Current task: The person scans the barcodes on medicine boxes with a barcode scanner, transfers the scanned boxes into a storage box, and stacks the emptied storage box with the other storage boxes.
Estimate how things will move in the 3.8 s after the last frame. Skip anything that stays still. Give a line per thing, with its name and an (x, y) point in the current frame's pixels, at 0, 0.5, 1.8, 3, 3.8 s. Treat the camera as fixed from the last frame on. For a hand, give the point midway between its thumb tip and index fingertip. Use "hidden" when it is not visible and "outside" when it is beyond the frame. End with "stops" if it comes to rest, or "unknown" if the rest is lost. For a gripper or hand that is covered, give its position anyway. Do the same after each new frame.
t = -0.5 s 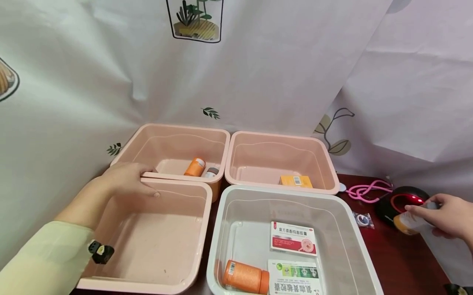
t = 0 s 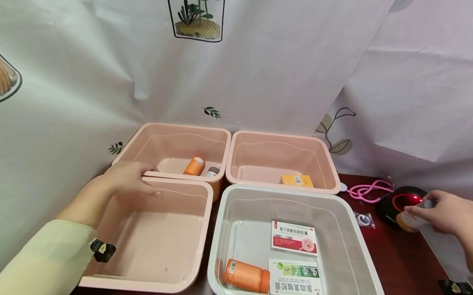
white medicine bottle with grey cap: hidden hidden (316, 151) (214, 140) (198, 170)

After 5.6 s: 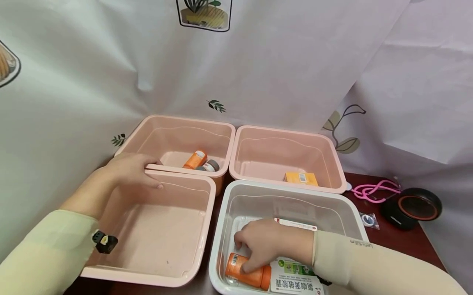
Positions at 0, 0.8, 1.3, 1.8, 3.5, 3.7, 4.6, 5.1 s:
large orange medicine bottle: (248, 271) (248, 273) (246, 267) (255, 245) (415, 218) hidden hidden hidden
right hand: (238, 264) (241, 277) (239, 277) (248, 250) (416, 216) unknown

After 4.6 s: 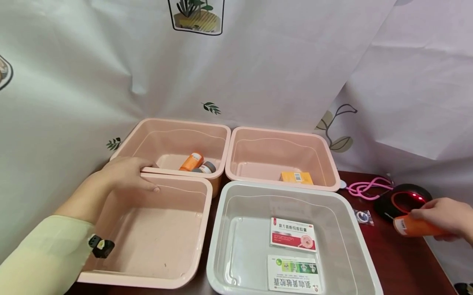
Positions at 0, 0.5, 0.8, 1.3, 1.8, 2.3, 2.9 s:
large orange medicine bottle: hidden hidden hidden (373, 162) (330, 148) (270, 141) (223, 144)

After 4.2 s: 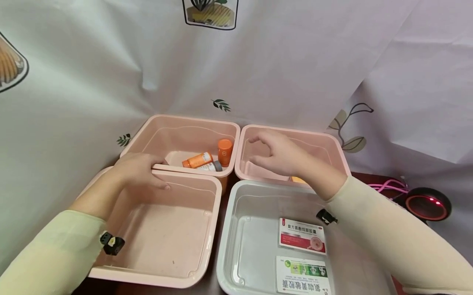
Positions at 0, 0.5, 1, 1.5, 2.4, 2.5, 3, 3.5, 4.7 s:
red and white medicine box: (302, 236) (302, 236) (302, 236) (303, 236) (298, 244) (299, 244) (295, 245) (285, 242) (361, 229)
right hand: (247, 151) (271, 170) (285, 201) (285, 246) (290, 248) (291, 248) (298, 238) (286, 244) (356, 217)

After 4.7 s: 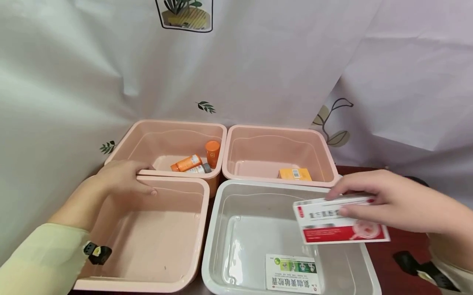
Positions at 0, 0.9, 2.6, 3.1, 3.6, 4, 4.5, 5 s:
red and white medicine box: (341, 220) (414, 215) hidden (361, 150) (313, 145) (300, 162) (297, 178) (297, 178)
right hand: (336, 210) (412, 202) unknown

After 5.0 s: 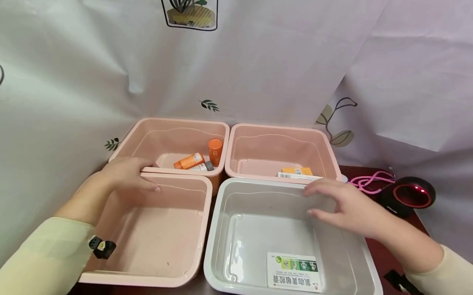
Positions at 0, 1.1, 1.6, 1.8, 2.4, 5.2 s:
right hand: (306, 207) (308, 280) (309, 275) (310, 276) (299, 263) unknown

